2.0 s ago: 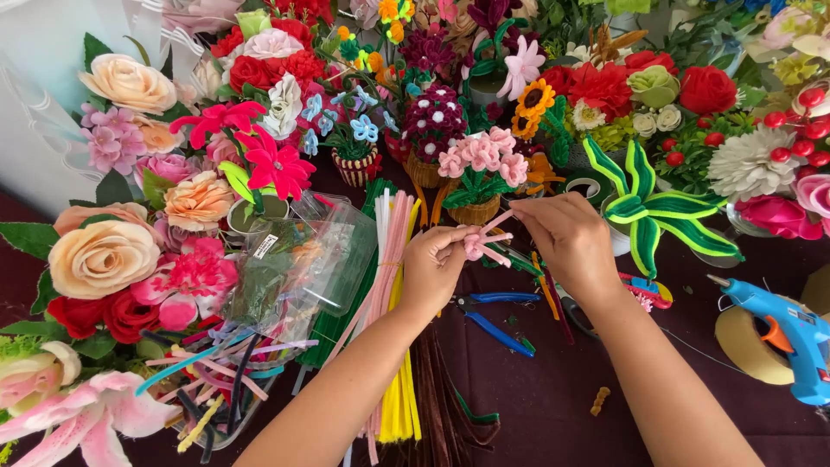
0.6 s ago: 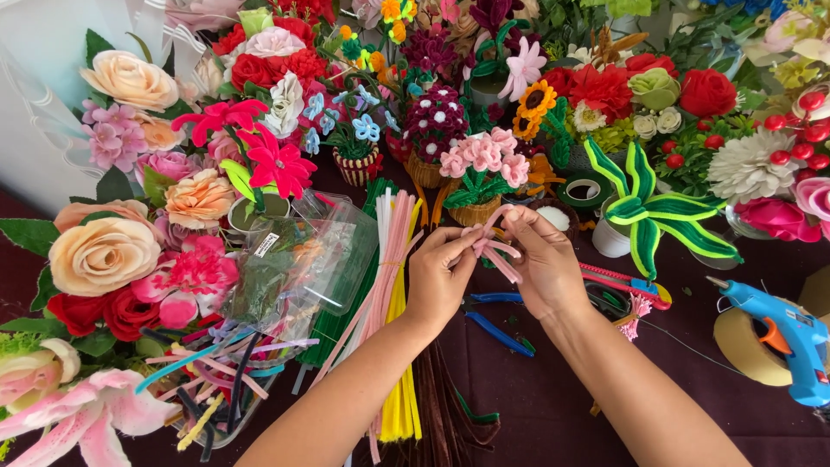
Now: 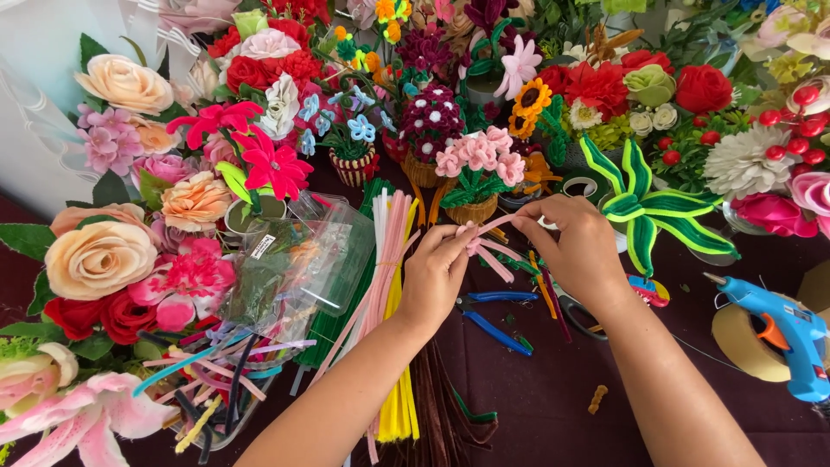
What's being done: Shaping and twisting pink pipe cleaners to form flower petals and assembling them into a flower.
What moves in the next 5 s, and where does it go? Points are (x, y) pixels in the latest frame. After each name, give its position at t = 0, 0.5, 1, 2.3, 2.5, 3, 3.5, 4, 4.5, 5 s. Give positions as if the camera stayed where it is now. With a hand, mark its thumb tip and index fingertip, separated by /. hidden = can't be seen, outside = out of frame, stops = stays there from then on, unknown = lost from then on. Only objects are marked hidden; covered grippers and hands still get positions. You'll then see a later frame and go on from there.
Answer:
right hand: (517, 219)/(520, 215) (507, 215)/(503, 214) (518, 218)/(518, 215) (513, 213)/(511, 217) (499, 208)/(495, 214) (510, 223)/(510, 221) (491, 221)/(487, 222) (502, 227)/(501, 226) (508, 235)/(504, 233) (503, 217)/(498, 212)

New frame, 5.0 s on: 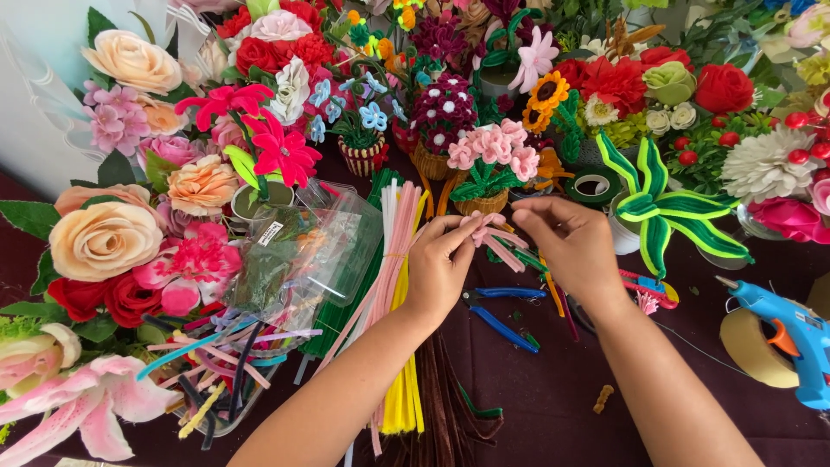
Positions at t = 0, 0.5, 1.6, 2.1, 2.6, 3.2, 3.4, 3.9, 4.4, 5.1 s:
left hand: (468, 230)/(483, 218) (478, 233)/(496, 223) (475, 225)/(477, 193) (485, 239)/(481, 205) (488, 239)/(486, 216) stops
right hand: (516, 211)/(511, 206) (515, 223)/(511, 225) (507, 215)/(504, 213) (500, 219)/(498, 217) stops

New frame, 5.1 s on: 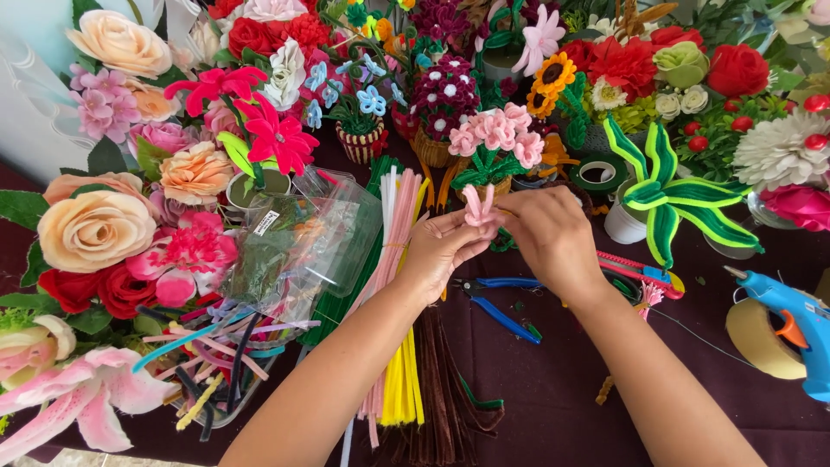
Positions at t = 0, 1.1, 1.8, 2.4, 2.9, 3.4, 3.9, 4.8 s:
pink pipe cleaner flower: (481, 211) (481, 211) (489, 220) (485, 217) (489, 223) (489, 225) (491, 233) (491, 221)
left hand: (490, 227)/(489, 211) (492, 229)/(487, 209) (494, 233)/(491, 207) (489, 226)/(483, 201) (490, 229)/(479, 188) (483, 217)/(483, 193) (487, 223)/(490, 201) (486, 219)/(490, 196)

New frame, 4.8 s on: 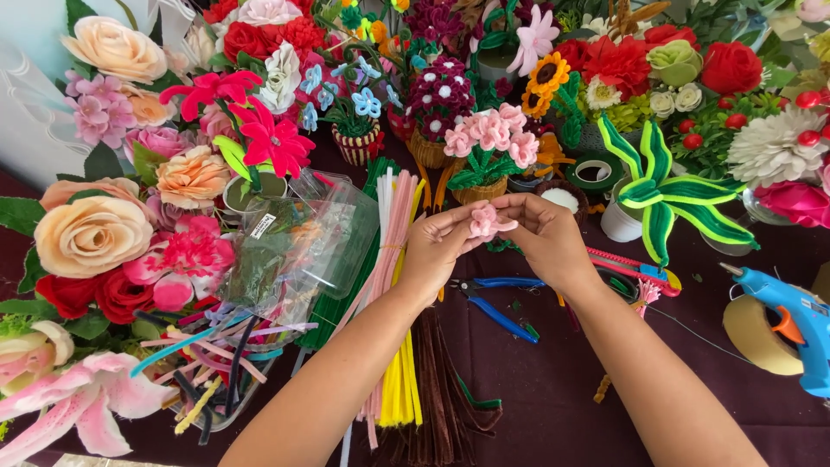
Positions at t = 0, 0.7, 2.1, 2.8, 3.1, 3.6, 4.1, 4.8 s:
pink pipe cleaner flower: (486, 222) (480, 217) (472, 217) (470, 217) (471, 217) (474, 214) (481, 223) (479, 223)
left hand: (482, 220)/(485, 196) (482, 231)/(479, 200) (464, 222)/(467, 192) (460, 221)/(459, 195) (465, 222)/(464, 195) (484, 229)/(479, 209) (488, 241)/(485, 219) (486, 241)/(482, 217)
right hand: (492, 218)/(487, 200) (488, 218)/(490, 202) (504, 240)/(492, 244) (508, 226)/(504, 225) (509, 218)/(509, 225) (518, 197)/(508, 188) (497, 205)/(492, 204) (495, 205)/(490, 202)

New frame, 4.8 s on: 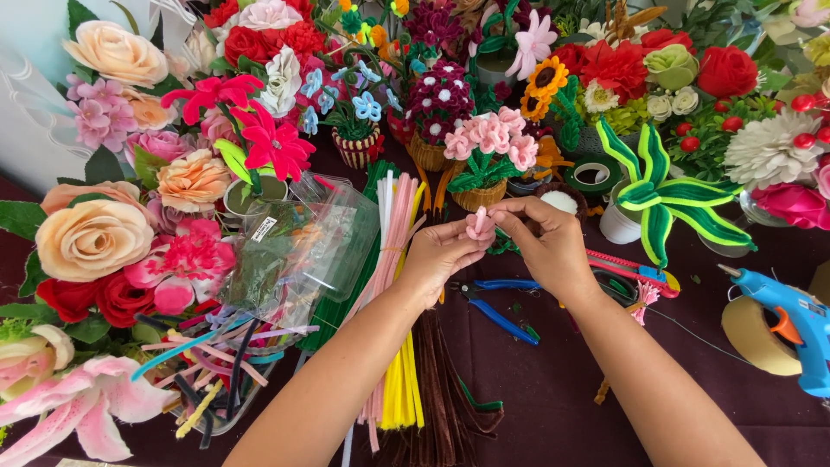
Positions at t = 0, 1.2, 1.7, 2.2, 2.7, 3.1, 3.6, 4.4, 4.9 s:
pink pipe cleaner flower: (480, 226) (476, 223) (475, 220) (476, 223) (488, 230) (497, 255) (493, 241) stops
left hand: (486, 244)/(483, 220) (485, 239)/(478, 219) (485, 237)/(478, 219) (486, 239)/(479, 219) (465, 215)/(478, 200) (503, 247)/(508, 253) (488, 238)/(493, 233) (482, 233)/(489, 228) (483, 237)/(490, 236)
right hand: (495, 208)/(490, 205) (489, 206)/(484, 207) (492, 210)/(489, 202) (501, 209)/(490, 211) (513, 209)/(507, 209) (512, 232)/(501, 232) (506, 228)/(505, 228) (500, 223)/(495, 222) (509, 218)/(512, 228)

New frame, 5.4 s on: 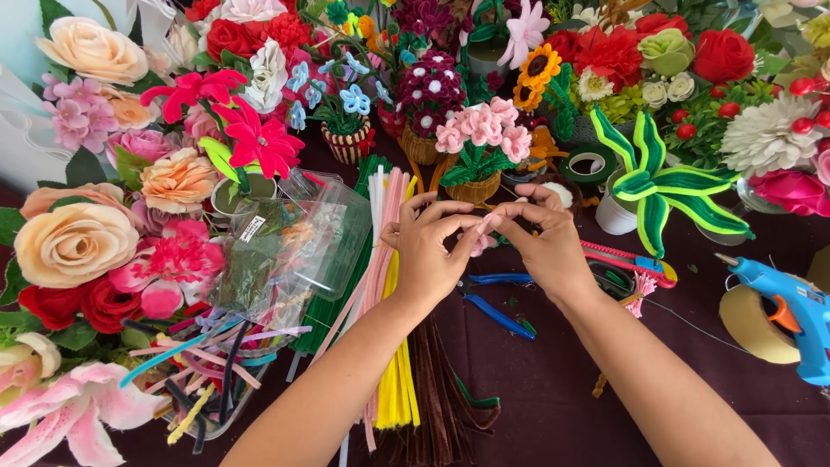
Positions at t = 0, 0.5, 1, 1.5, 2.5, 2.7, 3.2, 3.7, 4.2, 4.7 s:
left hand: (475, 227)/(481, 223) (463, 215)/(470, 198) (466, 225)/(478, 196) (478, 224)/(484, 203) (468, 220)/(478, 197) (468, 224)/(474, 200) (467, 227)/(478, 206) (472, 226)/(475, 204) (471, 228)/(483, 209) (470, 225)/(476, 203)
right hand: (493, 215)/(492, 213) (501, 206)/(512, 215) (506, 209)/(501, 220) (493, 212)/(490, 214) (480, 220)/(472, 224) (500, 212)/(488, 213) (498, 215)/(497, 226) (488, 217)/(490, 217) (497, 215)/(491, 231) (499, 211)/(495, 223)

